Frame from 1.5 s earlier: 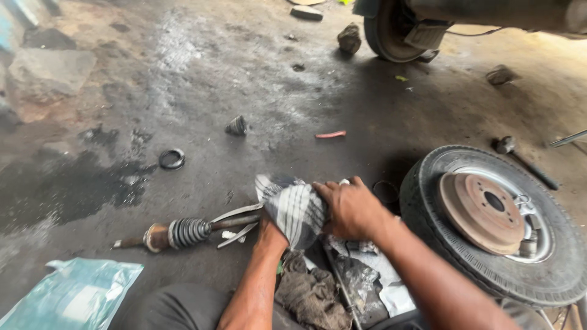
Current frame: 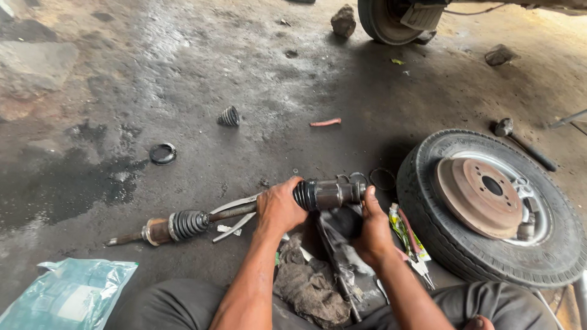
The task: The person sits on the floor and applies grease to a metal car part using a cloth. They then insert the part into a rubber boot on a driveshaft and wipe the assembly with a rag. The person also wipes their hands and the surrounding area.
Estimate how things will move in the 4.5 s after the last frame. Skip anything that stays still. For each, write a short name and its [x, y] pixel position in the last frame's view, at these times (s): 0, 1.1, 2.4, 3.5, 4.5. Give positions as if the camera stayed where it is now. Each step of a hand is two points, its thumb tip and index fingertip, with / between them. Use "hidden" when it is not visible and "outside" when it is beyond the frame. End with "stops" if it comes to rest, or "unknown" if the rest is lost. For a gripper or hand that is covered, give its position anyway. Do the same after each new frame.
striped grey cloth: [344, 229] [323, 174] [287, 252] [303, 269] [297, 266]
large metal boot clamp: [382, 179] [382, 179] [382, 166] [378, 181] hidden
crumpled clear plastic bag: hidden hidden [358, 204] [315, 208] [123, 128]
left hand: [302, 205]/[302, 179] [386, 236]/[365, 177] [314, 243]/[317, 222] [299, 221]/[285, 190] [313, 242]/[301, 214]
right hand: [366, 191]/[339, 196] [354, 172]/[354, 181] [384, 172]/[385, 172] [391, 195]/[387, 194] [322, 242]/[315, 230]

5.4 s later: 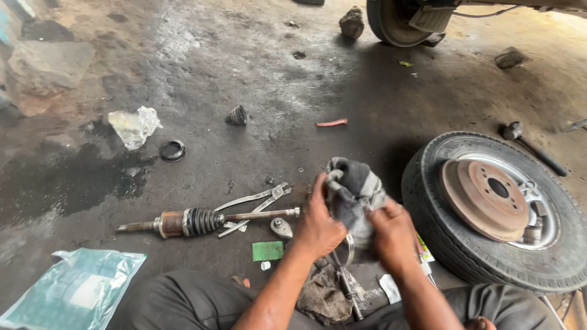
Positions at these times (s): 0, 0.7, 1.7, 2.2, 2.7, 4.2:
striped grey cloth: [353, 197] [375, 232] [384, 210] [401, 220] [378, 224] [398, 225]
large metal boot clamp: [344, 249] [347, 194] [370, 202] [366, 195] [364, 204] [381, 206]
left hand: [348, 204]/[325, 168] [329, 187]/[334, 192] [382, 217]/[380, 217] [371, 215]/[378, 220] [374, 219]/[375, 224] [374, 226]/[380, 232]
right hand: [380, 211]/[372, 200] [411, 198]/[400, 201] [386, 211]/[387, 217] [423, 193]/[416, 189] [381, 204]/[377, 205] [417, 187]/[405, 190]

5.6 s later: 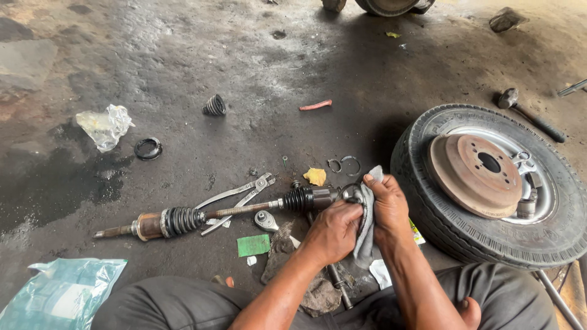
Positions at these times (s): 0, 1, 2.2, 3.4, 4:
striped grey cloth: [367, 215] [367, 221] [358, 207] [348, 220] [342, 216]
large metal boot clamp: [353, 194] [341, 178] [346, 185] [340, 186] [336, 184]
left hand: [353, 215]/[356, 220] [341, 198]/[346, 204] [348, 206]/[354, 207] [340, 206]/[343, 208] [334, 193]/[338, 183]
right hand: [366, 174]/[368, 175] [388, 174]/[376, 177] [355, 179]/[358, 177] [350, 179]/[356, 184] [341, 180]/[345, 177]

